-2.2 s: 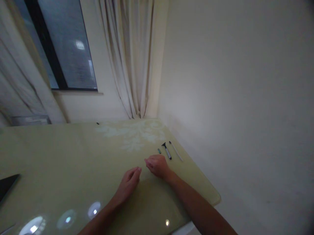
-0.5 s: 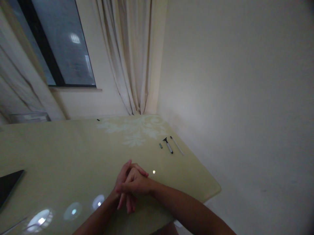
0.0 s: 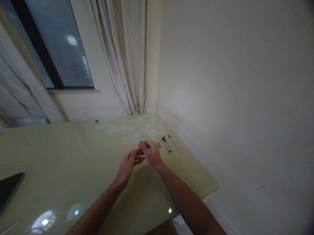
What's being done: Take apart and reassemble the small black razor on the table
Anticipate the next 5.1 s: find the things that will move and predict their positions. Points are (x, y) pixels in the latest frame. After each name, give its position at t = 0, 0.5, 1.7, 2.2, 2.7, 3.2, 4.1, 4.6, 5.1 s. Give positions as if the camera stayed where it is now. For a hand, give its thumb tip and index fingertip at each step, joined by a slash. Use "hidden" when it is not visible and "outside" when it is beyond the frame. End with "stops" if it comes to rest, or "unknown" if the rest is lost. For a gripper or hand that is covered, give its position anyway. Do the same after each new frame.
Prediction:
black and silver razor handle: (167, 146) (164, 142) (118, 153) (117, 156) (117, 156) (115, 154) (112, 156) stops
small razor blade cartridge: (159, 145) (157, 145) (104, 156) (103, 155) (101, 156) stops
small razor blade cartridge: (163, 138) (162, 138) (116, 145) (116, 147) (115, 147) (113, 147) (111, 148) (109, 147) (108, 148)
white toothbrush with dark bristles: (175, 144) (175, 144) (175, 144) (175, 144) (146, 147) (125, 150) (125, 156) (121, 157) (120, 158)
left hand: (137, 150)/(143, 151) (159, 147)/(157, 142) (104, 157)/(104, 154) (102, 156)/(104, 153) (111, 152)/(108, 159) (115, 158)/(113, 164) (115, 160)/(108, 169) (112, 160)/(108, 167) (112, 160)/(107, 168)
right hand: (141, 142)/(139, 148) (164, 144)/(168, 143) (118, 153)/(120, 152) (147, 141)/(149, 141) (150, 149)/(148, 146) (128, 152)/(127, 148) (126, 158)/(130, 156) (119, 164)/(122, 165) (115, 164)/(121, 165)

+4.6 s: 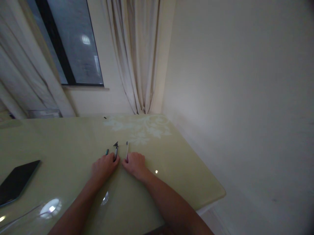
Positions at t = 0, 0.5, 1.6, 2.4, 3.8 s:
black and silver razor handle: (116, 151) (116, 152) (141, 150) (136, 155) (169, 140)
small razor blade cartridge: (116, 144) (115, 144) (142, 139) (131, 153) (157, 144)
left hand: (118, 156)/(114, 163) (118, 156)/(113, 164) (139, 159)/(136, 164) (132, 157)/(134, 149) (159, 149)/(157, 143)
right hand: (124, 161)/(127, 161) (121, 160)/(126, 162) (141, 144)/(135, 147) (135, 154)/(137, 163) (174, 128)/(170, 141)

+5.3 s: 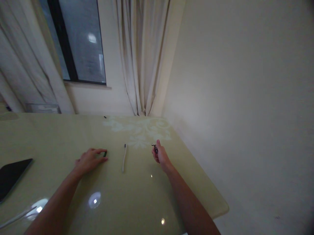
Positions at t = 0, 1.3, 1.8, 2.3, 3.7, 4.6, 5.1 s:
black and silver razor handle: (156, 150) (145, 159) (146, 157) (149, 154) (148, 154) (140, 156) (139, 157)
small razor blade cartridge: (105, 154) (134, 158) (135, 155) (137, 157) (138, 158) (134, 155) (135, 156)
left hand: (105, 156)/(103, 150) (134, 152)/(135, 159) (135, 156)/(136, 151) (138, 160)/(139, 150) (139, 161)/(140, 151) (136, 159)/(136, 149) (136, 160)/(137, 150)
right hand: (157, 139)/(154, 153) (136, 159)/(135, 157) (137, 159)/(136, 152) (138, 156)/(138, 158) (138, 156)/(137, 159) (139, 156)/(138, 163) (140, 157)/(137, 164)

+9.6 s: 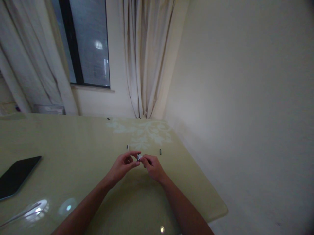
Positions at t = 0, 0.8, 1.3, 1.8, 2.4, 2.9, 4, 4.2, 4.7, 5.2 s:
black and silver razor handle: (144, 159) (145, 162) (144, 162) (144, 162) (147, 155) (145, 158) hidden hidden hidden (173, 155)
small razor blade cartridge: (138, 157) (138, 159) (138, 159) (138, 160) (143, 153) (138, 155) hidden hidden hidden (170, 146)
small razor blade cartridge: (160, 152) (160, 152) (160, 152) (160, 152) (160, 152) (160, 152) (160, 152) (158, 153) (151, 154) (137, 158)
white toothbrush with dark bristles: (128, 149) (128, 149) (128, 149) (128, 149) (128, 149) (128, 149) (157, 145) (169, 149) (169, 150) (146, 157)
left hand: (140, 161)/(140, 153) (139, 161)/(140, 158) (137, 165)/(141, 155) (138, 166)/(140, 156) (135, 159)/(137, 150) (138, 159)/(138, 151) (156, 150)/(153, 156) (161, 148)/(160, 153) (152, 157)/(151, 153) (140, 162)/(136, 155)
right hand: (141, 157)/(142, 166) (138, 164)/(139, 166) (138, 164)/(142, 170) (138, 164)/(139, 172) (144, 155)/(141, 165) (141, 159)/(142, 160) (164, 141)/(160, 149) (167, 140)/(163, 148) (170, 140)/(166, 150) (139, 158)/(139, 164)

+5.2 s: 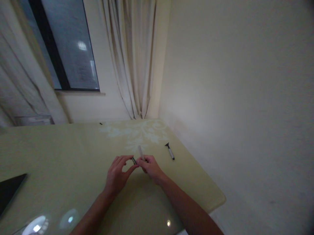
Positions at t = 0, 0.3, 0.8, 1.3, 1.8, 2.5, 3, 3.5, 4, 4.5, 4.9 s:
small razor blade cartridge: (134, 161) (137, 162) (138, 167) (132, 160) (133, 163) (132, 160) (132, 161) (130, 160) (130, 159) (130, 160) (132, 162)
white toothbrush with dark bristles: (143, 159) (147, 156) (143, 159) (142, 163) (142, 163) (140, 165) (141, 162) (142, 160) (140, 163) (141, 167) (143, 160)
left hand: (138, 164)/(134, 158) (139, 165)/(136, 161) (140, 170)/(140, 161) (135, 164)/(132, 156) (135, 166)/(134, 158) (134, 165)/(133, 157) (134, 165)/(133, 157) (133, 164)/(132, 156) (133, 163)/(131, 155) (133, 164)/(131, 156) (134, 166)/(133, 157)
right hand: (136, 160)/(137, 166) (140, 159)/(143, 163) (137, 160)/(137, 163) (139, 159)/(143, 168) (139, 161)/(139, 171) (138, 161)/(135, 168) (138, 160)/(136, 166) (139, 159)/(137, 165) (138, 162)/(136, 167) (138, 163)/(135, 168) (140, 159)/(137, 164)

